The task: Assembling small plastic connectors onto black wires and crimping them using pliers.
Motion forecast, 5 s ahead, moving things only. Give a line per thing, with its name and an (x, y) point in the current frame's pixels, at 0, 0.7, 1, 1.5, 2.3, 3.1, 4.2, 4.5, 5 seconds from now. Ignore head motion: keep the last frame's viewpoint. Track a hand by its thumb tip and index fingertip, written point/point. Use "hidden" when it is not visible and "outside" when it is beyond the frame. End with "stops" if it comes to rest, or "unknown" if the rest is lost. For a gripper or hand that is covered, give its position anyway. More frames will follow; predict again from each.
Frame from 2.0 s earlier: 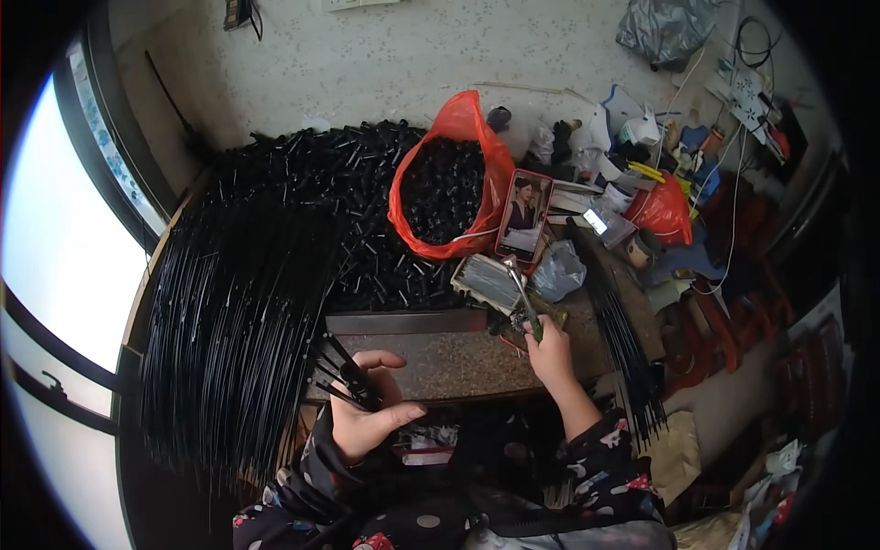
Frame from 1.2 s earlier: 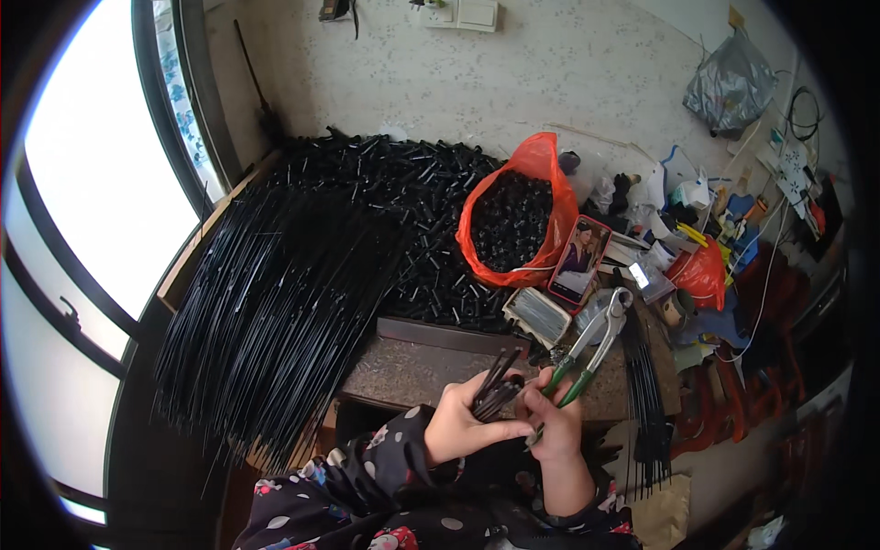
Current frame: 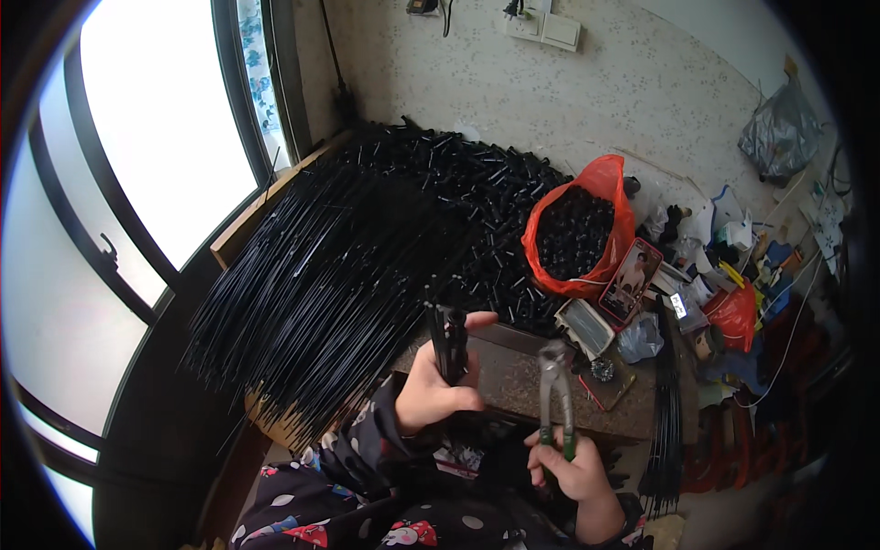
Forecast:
green-handled pliers: (555, 401) (531, 437) (526, 438) (536, 409) (560, 391) stops
bundle of black ribs with connector: (448, 346) (492, 371) (491, 370) (490, 364) (425, 388) (373, 384) (549, 423) (599, 383) (545, 387)
left hand: (493, 404)/(497, 326) (523, 403)/(511, 384) (536, 411)/(518, 380) (529, 400)/(516, 360) (482, 411)/(475, 387) (310, 339)/(334, 355) (554, 407)/(550, 400) (569, 276)/(562, 268) (555, 347)/(574, 337)
right hand: (537, 451)/(531, 442) (539, 466)/(532, 448) (522, 469)/(524, 435) (538, 445)/(543, 413) outside outside/(525, 534) (576, 402)/(574, 394) (612, 375)/(606, 367) (575, 380)/(570, 371)

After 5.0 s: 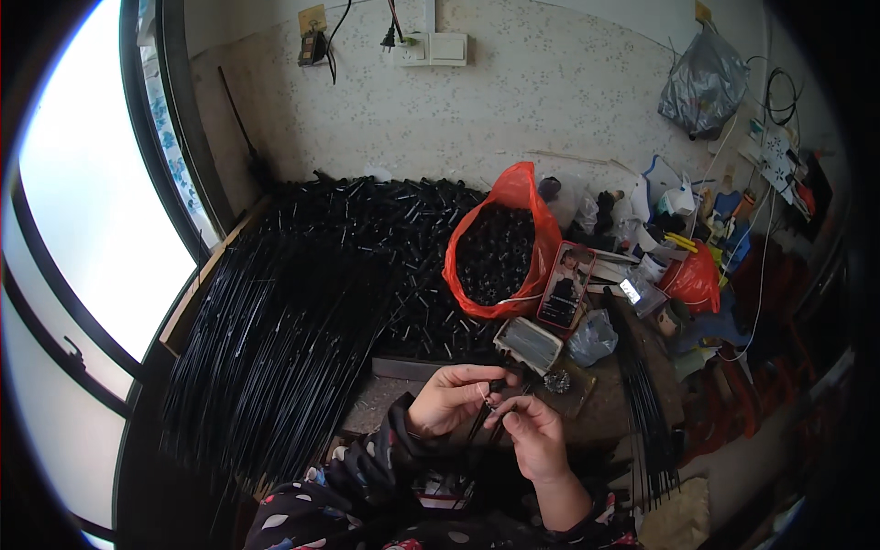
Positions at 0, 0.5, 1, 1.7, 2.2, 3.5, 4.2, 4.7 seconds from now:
green-handled pliers: (509, 420) (509, 420) (509, 420) (509, 420) (509, 420) (509, 420) (496, 437) (451, 462)
bundle of black ribs with connector: (480, 426) (427, 488) (436, 481) (481, 455) (469, 463) (436, 471) (431, 456) (380, 456)
black plastic connector cap: (496, 385) (438, 457) (459, 450) (488, 428) (478, 440) (438, 455) (432, 445) (382, 443)
left hand: (482, 386)/(500, 370) (428, 458)/(438, 443) (443, 442)/(455, 440) (475, 451)/(473, 443) (460, 442)/(459, 435) (440, 466)/(451, 457) (446, 449)/(472, 439) (368, 414)/(413, 405)
right hand: (509, 414)/(503, 406) (459, 464)/(458, 451) (474, 460)/(476, 444) (492, 438)/(492, 415) (484, 449)/(485, 426) (461, 466)/(474, 452) (500, 469)/(499, 460) (496, 510)/(504, 493)

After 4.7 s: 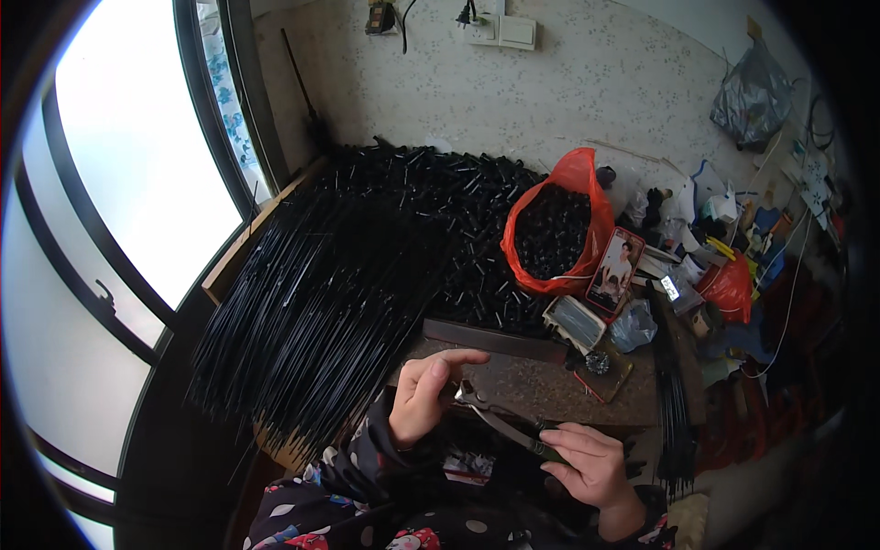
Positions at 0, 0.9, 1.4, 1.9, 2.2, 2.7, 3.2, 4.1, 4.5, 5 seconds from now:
green-handled pliers: (506, 421) (522, 422) (531, 418) (514, 440) (516, 430) (572, 372) (586, 349) (606, 349) (625, 355) (606, 388)
bundle of black ribs with connector: (443, 406) (453, 397) (461, 398) (478, 400) (478, 396) (487, 398) (489, 416) (502, 422) (519, 419) (508, 428)
black plastic connector cap: (447, 392) (452, 383) (460, 386) (477, 388) (475, 386) (486, 390) (489, 409) (503, 416) (522, 411) (510, 419)
left hand: (440, 359)/(479, 358) (503, 420)/(489, 373) (503, 426)/(496, 379) (517, 402)/(506, 387) (516, 394)/(509, 369) (525, 408)/(521, 373) (527, 427)/(526, 399) (537, 435)/(536, 413) (555, 429)/(555, 382) (550, 442)/(542, 383)
right hand: (541, 475)/(550, 458) (533, 447)/(545, 408) (551, 433)/(564, 401) (519, 481)/(503, 453) (506, 464)/(507, 461) (599, 382)/(597, 371) (604, 371)/(613, 362) (608, 370)/(617, 361) (573, 387)/(583, 382) (525, 428)/(543, 415)

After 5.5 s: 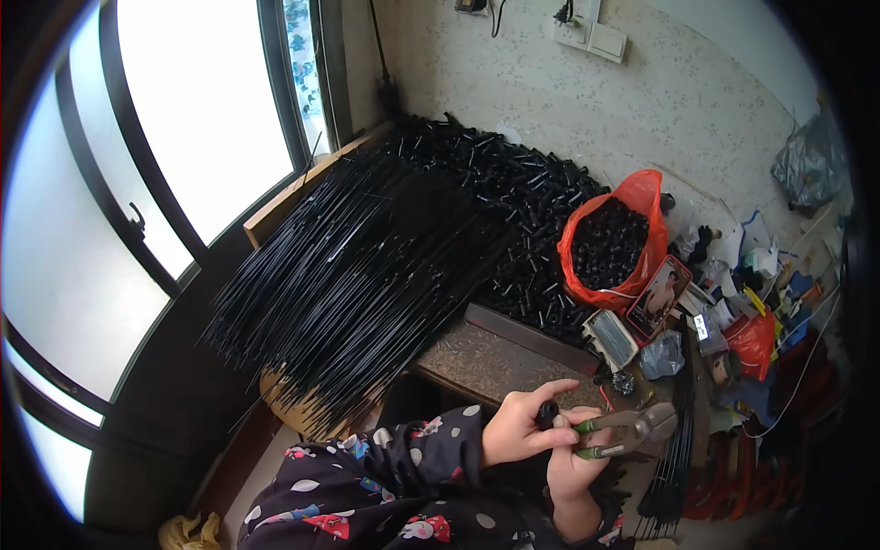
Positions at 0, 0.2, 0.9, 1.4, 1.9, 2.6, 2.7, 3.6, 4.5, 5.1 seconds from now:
green-handled pliers: (620, 432) (624, 377) (537, 429) (526, 426) (531, 433) (589, 393) stops
bundle of black ribs with connector: (546, 421) (531, 424) (502, 390) (492, 386) (497, 395) (482, 382) (474, 359) (369, 279) hidden hidden
black plastic connector cap: (549, 412) (533, 417) (503, 381) (492, 375) (496, 386) (485, 373) (474, 350) hidden hidden hidden
bunch of thin black ribs: hidden hidden hidden hidden hidden hidden hidden hidden (380, 265) (367, 248)
left hand: (571, 432)/(571, 376) (561, 441)/(581, 387) (540, 394)/(538, 368) (543, 393)/(537, 360) (544, 402)/(540, 376) (513, 390)/(521, 356) (492, 362)/(510, 332) (375, 294)/(370, 294) (386, 287)/(375, 271) (356, 267)/(349, 266)
right hand: (561, 418)/(576, 415) (566, 415)/(579, 408) (538, 477)/(532, 454) (528, 461)/(535, 427) (523, 465)/(530, 435) (567, 420)/(589, 401) (562, 423)/(585, 399) (671, 433)/(694, 418) (554, 411)/(559, 395) (559, 414)/(561, 401)

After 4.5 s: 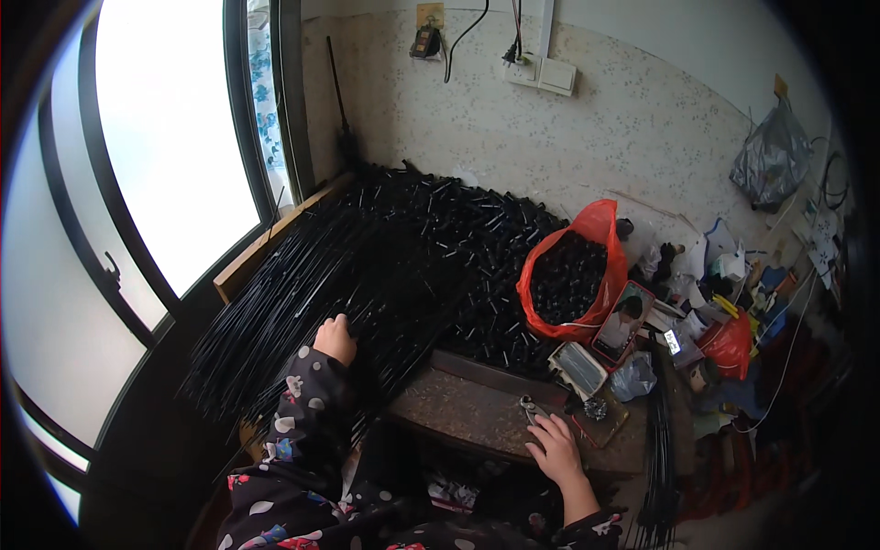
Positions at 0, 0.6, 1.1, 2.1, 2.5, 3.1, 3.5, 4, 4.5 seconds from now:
bunch of thin black ribs: (346, 318) (332, 302) (389, 201) (529, 366) (547, 355) (520, 370) (528, 356) (499, 424) (501, 407)
single thin black rib: hidden hidden hidden hidden (306, 306) (441, 324) hidden hidden hidden
left hand: (354, 338)/(342, 323) (323, 321)/(316, 320) (406, 237)/(405, 232) (458, 366)/(452, 366) (304, 325)/(305, 323) (459, 349)/(467, 343) (545, 392)/(556, 382) (498, 456)/(510, 446) (484, 470)/(505, 467)
right hand: (529, 446)/(532, 430) (534, 448)/(534, 436) (540, 441)/(536, 432) (529, 433)/(519, 424) (540, 433)/(528, 421) (512, 440)/(515, 421) (512, 465)/(513, 442) (556, 342)/(550, 348) (540, 386)/(520, 392)

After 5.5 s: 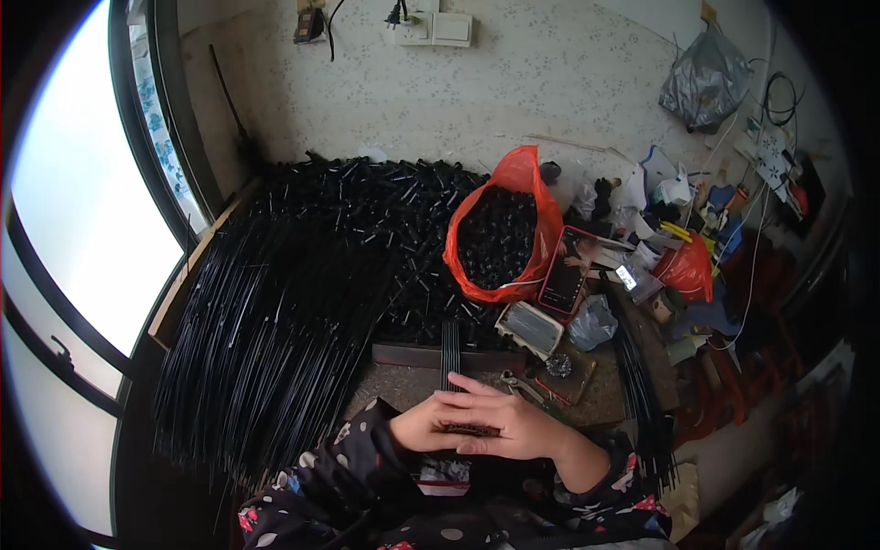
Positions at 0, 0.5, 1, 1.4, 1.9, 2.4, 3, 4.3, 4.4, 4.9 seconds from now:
bunch of thin black ribs: (451, 381) (456, 378) (448, 374) (447, 384) (444, 386) (445, 387) (454, 388) (443, 403) stops
short silver tie wire: hidden hidden (501, 398) (506, 411) (497, 419) (483, 415) hidden hidden hidden hidden
left hand: (473, 446)/(487, 429) (479, 434)/(494, 420) (482, 411)/(488, 396) (486, 423)/(491, 411) (493, 441)/(499, 416) (492, 439)/(495, 422) (460, 442)/(467, 386) (443, 467)/(455, 415) stops
right hand: (466, 449)/(443, 408) (532, 337)/(533, 334) (525, 400)/(513, 394) (533, 417)/(524, 407) (522, 427)/(507, 417) (504, 420)/(488, 409) (482, 493)/(459, 484) (451, 386)/(448, 381) (451, 387)/(449, 382) (480, 355)/(475, 353)

